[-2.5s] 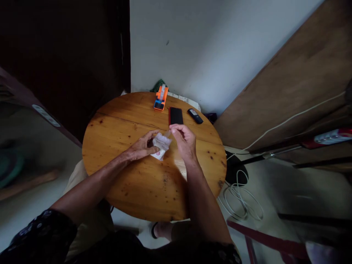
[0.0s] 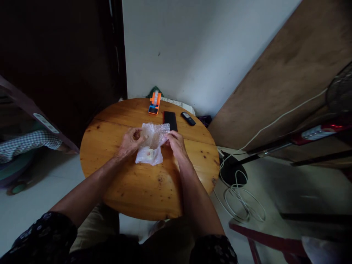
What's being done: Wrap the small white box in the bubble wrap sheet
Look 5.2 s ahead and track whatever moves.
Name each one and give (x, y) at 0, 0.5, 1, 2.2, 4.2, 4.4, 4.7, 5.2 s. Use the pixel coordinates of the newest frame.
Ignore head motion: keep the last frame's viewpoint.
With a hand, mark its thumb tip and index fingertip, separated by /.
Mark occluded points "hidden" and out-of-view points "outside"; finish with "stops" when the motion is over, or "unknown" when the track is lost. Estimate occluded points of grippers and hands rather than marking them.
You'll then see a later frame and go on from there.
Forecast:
bubble wrap sheet: (152, 144) (153, 144) (151, 142) (150, 151) (145, 154) stops
small white box: (149, 154) (149, 154) (149, 154) (151, 150) (187, 145) stops
left hand: (147, 136)/(143, 133) (142, 141)/(139, 142) (133, 134)/(134, 128) (145, 167)/(141, 144) (145, 167)/(140, 148) (145, 167)/(140, 147) (147, 168)/(142, 147) (139, 172)/(142, 150)
right hand: (166, 134)/(166, 137) (167, 132)/(168, 137) (172, 131)/(173, 129) (149, 156)/(145, 145) unknown

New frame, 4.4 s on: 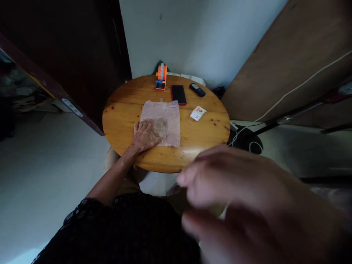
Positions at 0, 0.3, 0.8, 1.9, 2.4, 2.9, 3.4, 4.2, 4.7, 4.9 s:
small white box: (198, 113) (198, 113) (198, 113) (161, 126) (160, 128) (160, 128) (160, 126) (162, 128) (161, 132) (160, 132)
left hand: (160, 138)/(154, 122) (162, 139)/(156, 121) (156, 142)/(156, 125) (163, 158)/(163, 144) (162, 160)/(162, 147) (150, 151)/(155, 145) (155, 134)/(157, 135) (158, 124)/(157, 126) (158, 127)/(155, 130) (158, 127)/(156, 130)
right hand: (186, 161)/(184, 145) (170, 133)/(168, 119) (174, 130)/(174, 124) (163, 132)/(161, 118) (164, 133)/(160, 120) (164, 132)/(163, 117) (172, 119)/(169, 114) (165, 129)/(166, 128) (164, 131)/(165, 131) (165, 130)/(166, 131)

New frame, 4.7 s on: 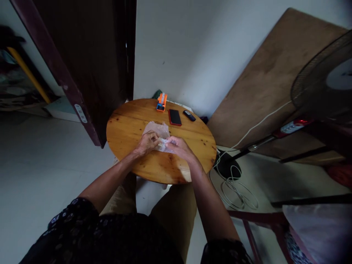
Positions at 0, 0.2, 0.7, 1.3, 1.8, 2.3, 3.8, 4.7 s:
right hand: (165, 143)/(164, 144) (165, 143)/(166, 144) (169, 143)/(167, 143) (164, 146)/(161, 143) (163, 149)/(163, 143) (157, 143)/(151, 139) (158, 147)/(153, 144) (161, 150)/(162, 136)

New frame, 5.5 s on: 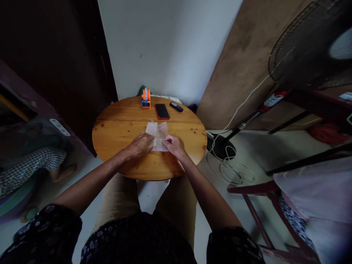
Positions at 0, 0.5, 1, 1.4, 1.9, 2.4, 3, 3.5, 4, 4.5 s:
left hand: (150, 144)/(154, 145) (151, 144)/(155, 142) (151, 143)/(156, 142) (150, 143)/(156, 137) (146, 144)/(151, 132) (151, 143)/(149, 141) (153, 145)/(151, 140) (152, 145)/(155, 138) (152, 145)/(151, 136) (150, 144)/(143, 131)
right hand: (164, 142)/(163, 143) (164, 142)/(164, 141) (158, 138)/(164, 126) (154, 136)/(159, 128) (153, 147)/(150, 131) (151, 147)/(147, 130) (158, 138)/(155, 128) (152, 131)/(156, 131) (152, 132)/(152, 130) (153, 138)/(150, 136)

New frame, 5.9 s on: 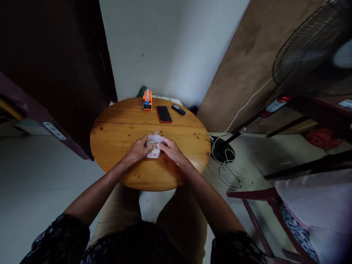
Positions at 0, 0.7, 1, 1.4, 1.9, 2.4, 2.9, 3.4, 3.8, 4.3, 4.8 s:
small white box: (154, 152) (154, 150) (154, 151) (153, 150) (154, 150) (153, 150) (154, 147) (155, 145) (154, 144) stops
left hand: (153, 145)/(153, 140) (153, 141)/(149, 131) (153, 141)/(150, 131) (155, 141)/(151, 132) (155, 141)/(151, 133) (155, 141)/(151, 132) (155, 146)/(155, 137) (155, 145)/(153, 138) stops
right hand: (157, 145)/(154, 141) (158, 144)/(157, 139) (155, 145)/(153, 141) (156, 143)/(154, 143) (158, 143)/(159, 138) (153, 147)/(156, 135) (155, 143)/(155, 139) (155, 134)/(154, 135) stops

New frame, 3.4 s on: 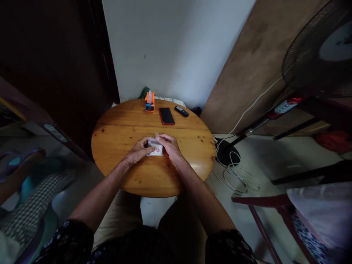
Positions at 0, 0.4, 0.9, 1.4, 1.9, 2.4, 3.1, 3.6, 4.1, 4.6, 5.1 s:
left hand: (157, 149)/(155, 142) (156, 147)/(156, 141) (155, 145)/(155, 140) (153, 143)/(154, 140) (153, 142)/(153, 139) (154, 143)/(151, 136) (154, 141)/(150, 134) (154, 142)/(150, 135) (142, 136)/(141, 133) (154, 142)/(151, 136) (139, 134)/(137, 133)
right hand: (156, 137)/(156, 139) (156, 138)/(154, 139) (155, 139)/(152, 140) (157, 139)/(152, 140) (157, 145)/(152, 143) (157, 147)/(152, 142) (157, 147)/(153, 138) (164, 138)/(163, 137) (165, 137)/(163, 138) (160, 139)/(157, 146) (173, 131)/(170, 137)

